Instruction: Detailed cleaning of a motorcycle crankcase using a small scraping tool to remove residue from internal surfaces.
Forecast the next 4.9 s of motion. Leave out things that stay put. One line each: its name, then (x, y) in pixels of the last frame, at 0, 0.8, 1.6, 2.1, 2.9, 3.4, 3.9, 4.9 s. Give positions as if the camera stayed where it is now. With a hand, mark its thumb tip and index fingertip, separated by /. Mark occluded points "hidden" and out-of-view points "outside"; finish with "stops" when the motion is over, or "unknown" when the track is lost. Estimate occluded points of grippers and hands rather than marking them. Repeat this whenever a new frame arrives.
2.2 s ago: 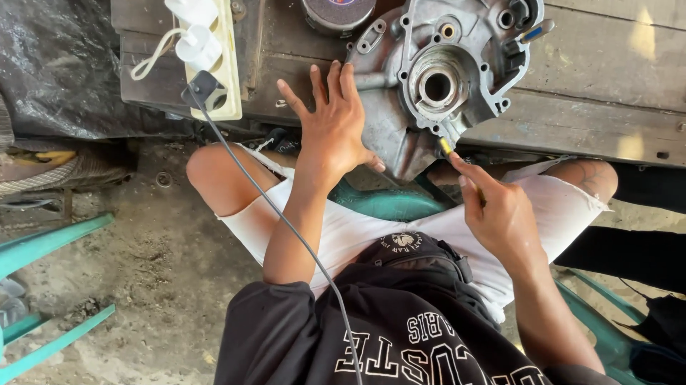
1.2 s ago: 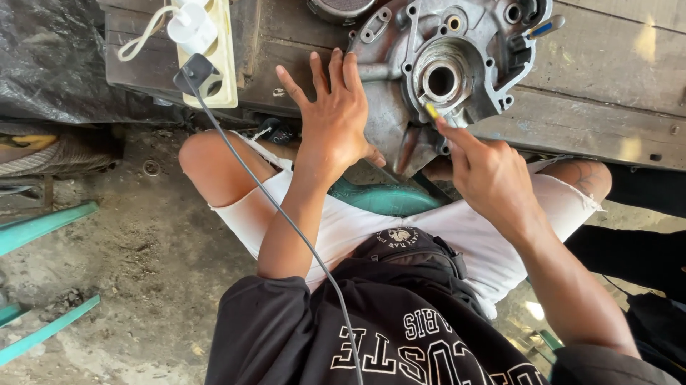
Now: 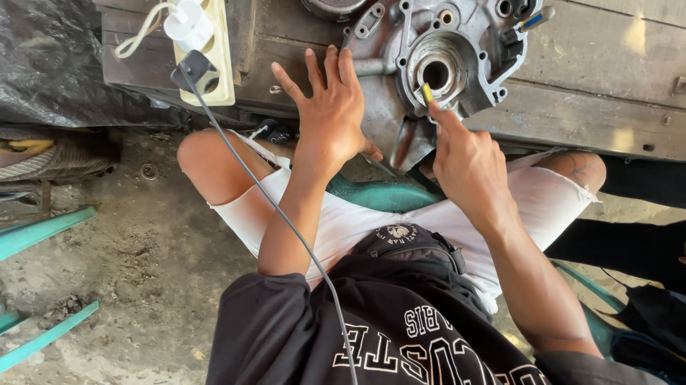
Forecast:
yellow-handled wire brush: (429, 97) (428, 100) (437, 115) (429, 97) (453, 135) (456, 113) (464, 139) (434, 119)
right hand: (447, 135)/(432, 109) (446, 137)/(429, 111) (455, 150)/(440, 127) (447, 135)/(434, 107) (479, 165)/(462, 148) (465, 127)/(450, 108) (473, 150)/(461, 125) (455, 152)/(440, 131)

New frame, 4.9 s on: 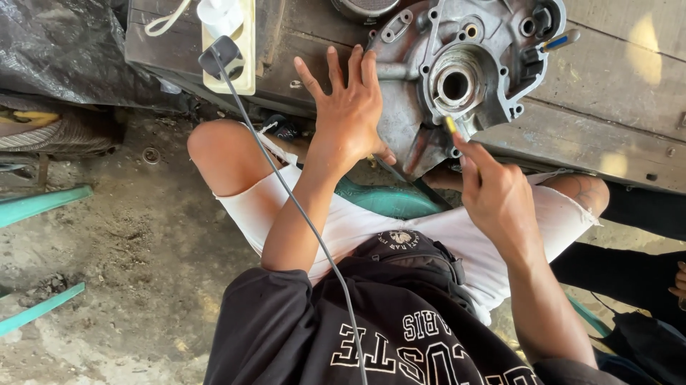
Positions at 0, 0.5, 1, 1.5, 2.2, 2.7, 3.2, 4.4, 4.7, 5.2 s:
yellow-handled wire brush: (452, 128) (459, 138) (451, 135) (451, 134) (431, 101) (453, 127) (415, 118) (400, 107) (406, 118) (401, 108)
right hand: (471, 163)/(456, 140) (476, 175)/(462, 153) (471, 172)/(456, 149) (474, 171)/(457, 150) (456, 141)/(438, 115) (478, 160)/(459, 139) (441, 172)/(422, 125) (414, 155)/(398, 117) (428, 163)/(407, 130) (420, 157)/(403, 122)

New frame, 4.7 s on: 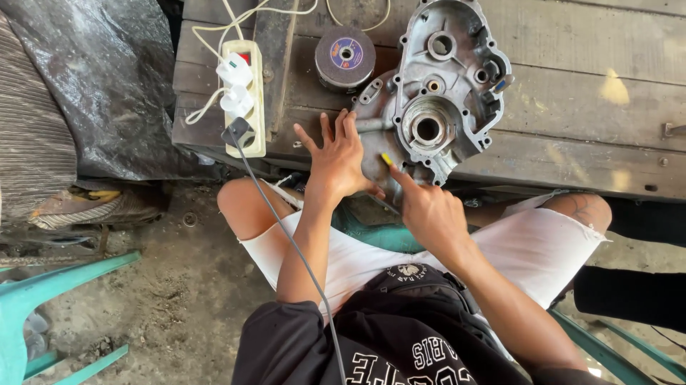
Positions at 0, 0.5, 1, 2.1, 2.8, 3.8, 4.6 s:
yellow-handled wire brush: (388, 161) (382, 154) (391, 175) (392, 188) (386, 188) (375, 158) (372, 151)
right hand: (413, 197)/(390, 171) (404, 192)/(387, 165) (415, 209)/(399, 190) (416, 220)/(399, 204) (410, 222)/(389, 196) (395, 193)/(378, 168) (391, 187)/(374, 163)

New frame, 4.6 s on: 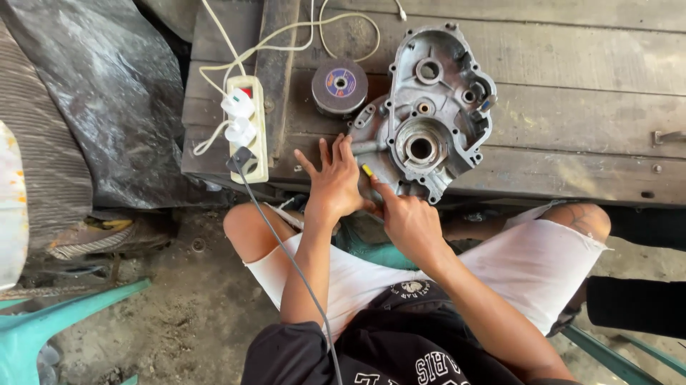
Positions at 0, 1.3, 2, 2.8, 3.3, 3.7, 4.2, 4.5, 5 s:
yellow-handled wire brush: (369, 172) (383, 194) (373, 174) (376, 181) (373, 173) (376, 174) (378, 175) (385, 181) (380, 170)
right hand: (388, 206)/(371, 183) (407, 229)/(387, 205) (395, 205)/(378, 186) (399, 213)/(380, 191) (395, 206)/(378, 185) (396, 205)/(381, 186) (399, 209)/(383, 186) (401, 214)/(386, 191) (400, 204)/(385, 179)

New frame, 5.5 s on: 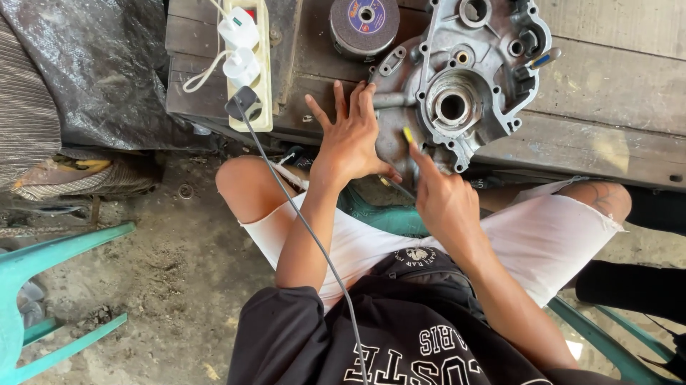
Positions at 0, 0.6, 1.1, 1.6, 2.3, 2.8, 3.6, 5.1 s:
yellow-handled wire brush: (409, 138) (408, 160) (398, 141) (399, 128) (405, 154) (402, 134) (406, 152) (406, 127)
right hand: (422, 179)/(409, 149) (425, 200)/(410, 175) (417, 180)/(401, 155) (417, 166)/(403, 141) (425, 194)/(408, 169) (421, 172)/(404, 147) (426, 190)/(411, 165) (422, 166)/(407, 139)

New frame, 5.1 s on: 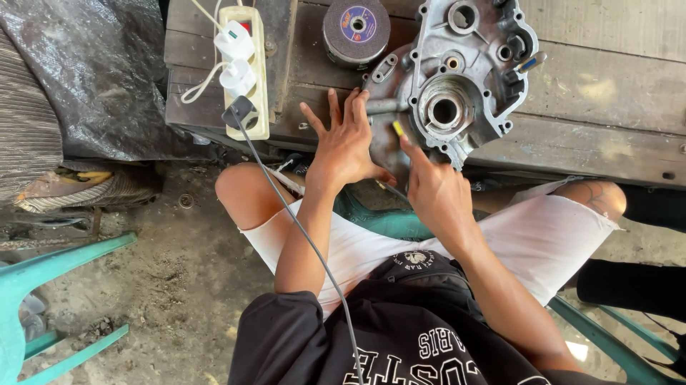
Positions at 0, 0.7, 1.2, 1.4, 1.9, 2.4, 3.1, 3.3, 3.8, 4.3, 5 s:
yellow-handled wire brush: (400, 132) (408, 168) (402, 170) (404, 163) (436, 173) (454, 120) (349, 77) (339, 82) (326, 104) (325, 91) (317, 103)
blue-handled thin metal scraper: (527, 64) (527, 64) (527, 64) (527, 64) (527, 64) (527, 64) (526, 58) (549, 49) (548, 122) (483, 152) (485, 150)
left hand: (390, 184)/(367, 96) (393, 186)/(366, 96) (391, 187)/(391, 90) (395, 172)/(402, 144) (399, 158)/(395, 145) (407, 128)/(401, 118) (348, 90)/(335, 88) (329, 91)/(322, 96) (319, 118)/(314, 114) (329, 92)/(321, 80) (419, 106)/(399, 71)
right hand: (417, 170)/(401, 143) (427, 205)/(410, 182) (422, 203)/(405, 183) (418, 191)/(405, 173) (456, 191)/(445, 163) (497, 115)/(480, 113) (519, 66)/(535, 44) (545, 53)/(545, 46) (564, 147)/(565, 146) (488, 159)/(487, 150) (483, 155)/(476, 143)

